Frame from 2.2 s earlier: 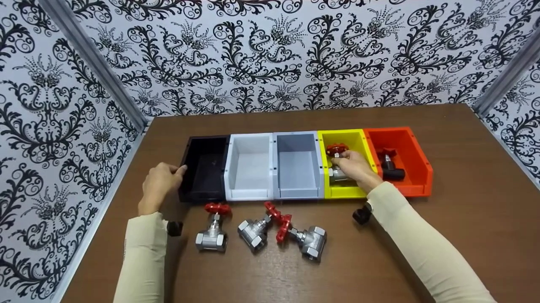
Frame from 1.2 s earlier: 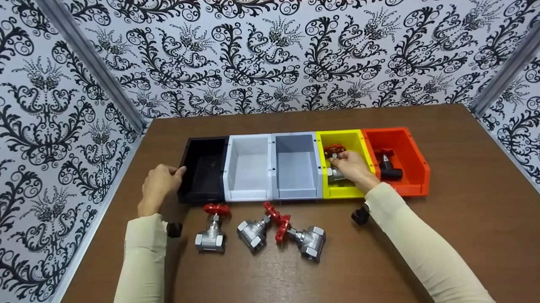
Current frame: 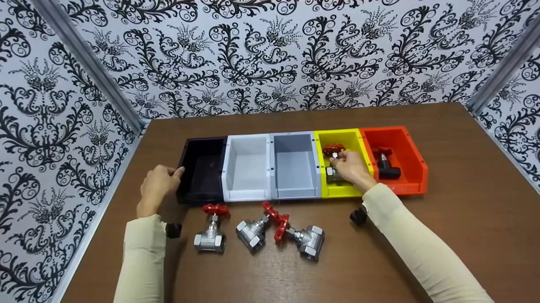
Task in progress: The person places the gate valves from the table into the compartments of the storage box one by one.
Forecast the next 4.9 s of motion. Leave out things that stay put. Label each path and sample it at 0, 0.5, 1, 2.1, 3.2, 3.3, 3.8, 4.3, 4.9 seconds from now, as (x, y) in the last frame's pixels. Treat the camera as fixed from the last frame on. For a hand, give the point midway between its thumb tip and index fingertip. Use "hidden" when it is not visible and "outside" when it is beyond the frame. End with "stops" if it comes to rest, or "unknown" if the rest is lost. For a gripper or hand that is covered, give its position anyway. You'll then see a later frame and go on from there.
right hand: (335, 160) (335, 159) (336, 160) (312, 187) (300, 206) (298, 208) (291, 220) (292, 227) (291, 240)

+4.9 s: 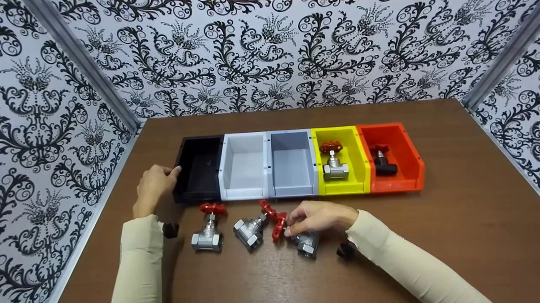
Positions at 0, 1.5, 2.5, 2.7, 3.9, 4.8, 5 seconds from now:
silver gate valve with red handwheel: (298, 236) (300, 233) (301, 218) (300, 218) (299, 203) (297, 193) (297, 191)
right hand: (289, 238) (289, 232) (290, 210) (291, 211) (294, 200) (292, 190) (292, 188)

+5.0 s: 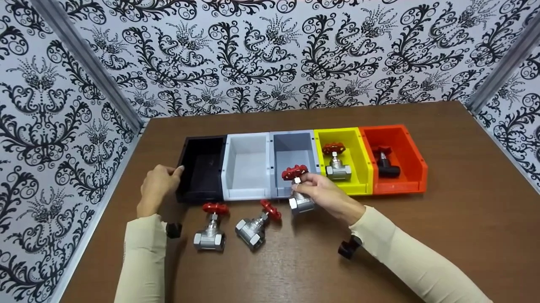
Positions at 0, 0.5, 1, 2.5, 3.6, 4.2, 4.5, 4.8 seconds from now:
silver gate valve with red handwheel: (300, 192) (301, 190) (300, 187) (294, 173) (288, 166) stops
right hand: (294, 189) (296, 186) (295, 184) (292, 169) (286, 159) stops

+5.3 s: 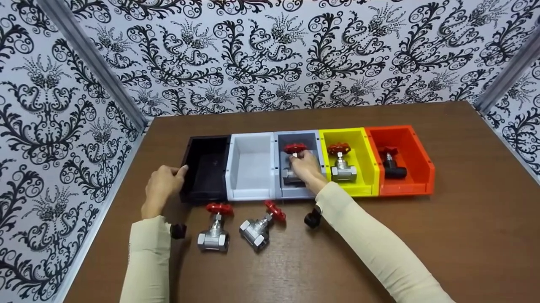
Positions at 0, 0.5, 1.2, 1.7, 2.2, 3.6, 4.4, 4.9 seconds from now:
right hand: (294, 160) (294, 161) (292, 161) (293, 160) (295, 161) (298, 164) (295, 159) (323, 155)

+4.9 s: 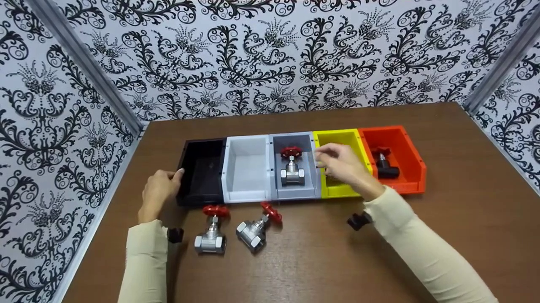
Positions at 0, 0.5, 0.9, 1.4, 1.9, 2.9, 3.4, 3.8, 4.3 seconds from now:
left hand: (184, 174) (184, 174) (184, 175) (184, 174) (183, 174) (184, 174) (181, 174) (178, 173) (196, 179)
right hand: (317, 156) (368, 147) (410, 140) (417, 150) (414, 153) (414, 157) stops

